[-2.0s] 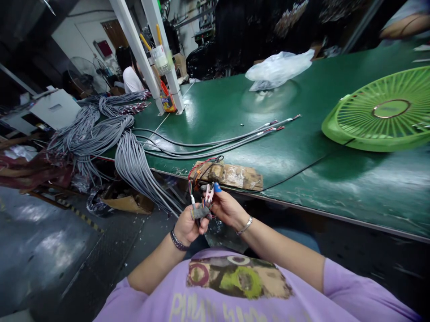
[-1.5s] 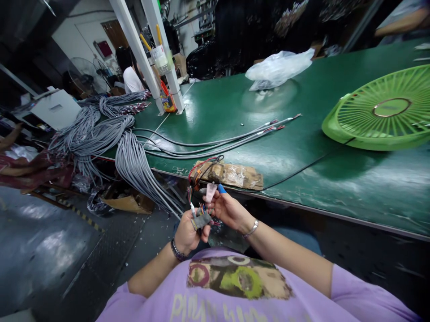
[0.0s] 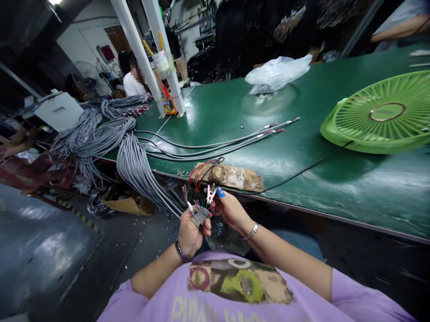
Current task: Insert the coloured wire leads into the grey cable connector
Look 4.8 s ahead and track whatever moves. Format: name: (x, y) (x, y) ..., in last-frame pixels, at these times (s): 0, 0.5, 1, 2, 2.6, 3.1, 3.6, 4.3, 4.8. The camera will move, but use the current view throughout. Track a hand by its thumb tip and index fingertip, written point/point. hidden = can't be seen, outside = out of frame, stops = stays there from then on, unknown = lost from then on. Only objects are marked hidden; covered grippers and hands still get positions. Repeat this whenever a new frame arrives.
left hand: (205, 209)/(207, 213) (207, 209)/(207, 215) (202, 210)/(204, 213) (204, 213)/(204, 216) (209, 219)/(209, 226) (207, 208)/(208, 213) (204, 212)/(205, 217) (202, 215)/(203, 220) (203, 216)/(203, 222)
right hand: (217, 189)/(211, 197) (216, 186)/(208, 193) (216, 188)/(211, 194) (218, 191)/(210, 203) (211, 208)/(216, 211) (213, 187)/(206, 194) (222, 203)/(211, 206) (213, 214)/(211, 213) (205, 212)/(210, 216)

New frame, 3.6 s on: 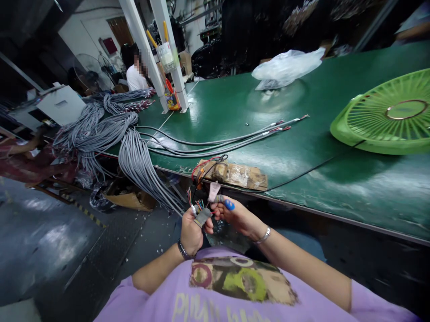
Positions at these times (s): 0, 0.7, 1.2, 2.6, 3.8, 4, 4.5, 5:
right hand: (225, 202)/(214, 204) (215, 212)/(214, 211) (208, 210)/(212, 213) (218, 183)/(211, 190) (220, 186)/(213, 198) (221, 183)/(210, 192) (221, 183)/(212, 190) (221, 198)/(215, 202)

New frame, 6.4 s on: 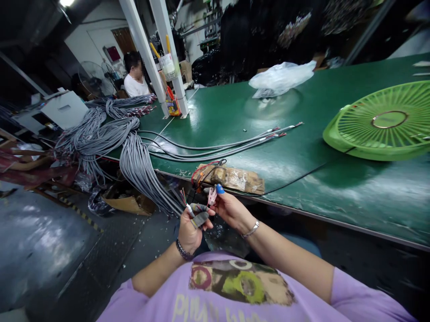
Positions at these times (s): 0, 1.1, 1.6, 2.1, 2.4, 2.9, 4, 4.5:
grey cable with coloured wire leads: (200, 216) (224, 239) (252, 241) (260, 239) (245, 239) (206, 235) (211, 234) (204, 220)
left hand: (206, 211)/(205, 211) (238, 243)/(237, 242) (261, 252)/(254, 249) (255, 245)/(249, 242) (256, 247)/(241, 247) (213, 231)/(217, 246) (223, 236)/(216, 239) (210, 218)/(208, 223)
right hand: (216, 185)/(210, 194) (250, 222)/(254, 230) (273, 230)/(271, 240) (300, 231)/(288, 238) (281, 229)/(275, 238) (225, 235)/(227, 243) (213, 229)/(219, 231) (215, 221)/(219, 225)

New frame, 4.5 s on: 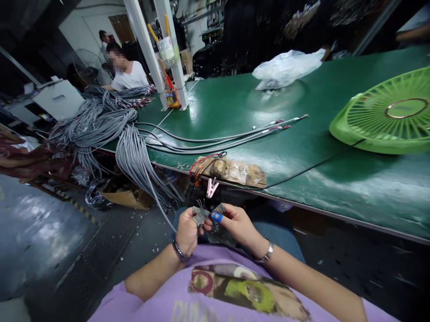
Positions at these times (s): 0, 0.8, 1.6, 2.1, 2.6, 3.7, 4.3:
right hand: (213, 215)/(217, 219) (225, 186)/(216, 200) (216, 181)/(207, 188) (219, 179)/(209, 188) (215, 183)/(209, 191) (216, 181)/(209, 188) (217, 180)/(209, 185)

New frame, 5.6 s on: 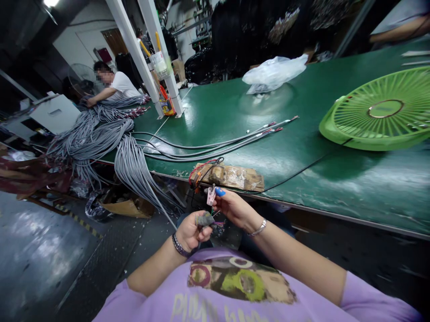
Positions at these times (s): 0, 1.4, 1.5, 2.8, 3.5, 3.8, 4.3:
grey cable with coloured wire leads: (206, 219) (201, 221) (200, 223) (205, 234) (203, 216) (204, 216) (202, 228)
left hand: (211, 219)/(207, 220) (205, 219)/(202, 221) (206, 220)/(202, 223) (213, 229)/(207, 236) (209, 211)/(206, 219) (210, 211)/(207, 219) (207, 222)/(204, 230)
right hand: (215, 189)/(212, 195) (221, 188)/(217, 197) (221, 190)/(215, 199) (214, 205)/(219, 203) (215, 189)/(208, 196) (216, 188)/(208, 194) (216, 204)/(212, 212)

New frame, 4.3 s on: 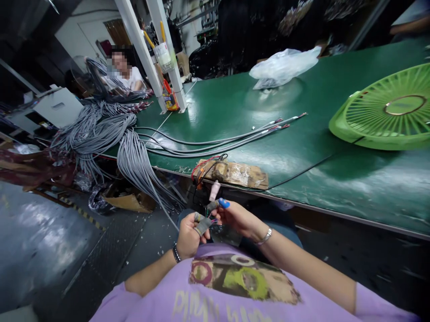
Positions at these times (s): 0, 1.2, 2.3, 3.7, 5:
grey cable with coloured wire leads: (204, 224) (208, 230) (208, 224) (203, 222) (205, 213)
left hand: (209, 218)/(205, 225) (219, 232)/(216, 241) (216, 223)/(215, 234) (208, 217)/(210, 226) (212, 210)/(214, 216)
right hand: (219, 200)/(214, 209) (211, 221)/(214, 226) (209, 215)/(211, 218) (208, 213)/(208, 209) (217, 190)/(212, 199)

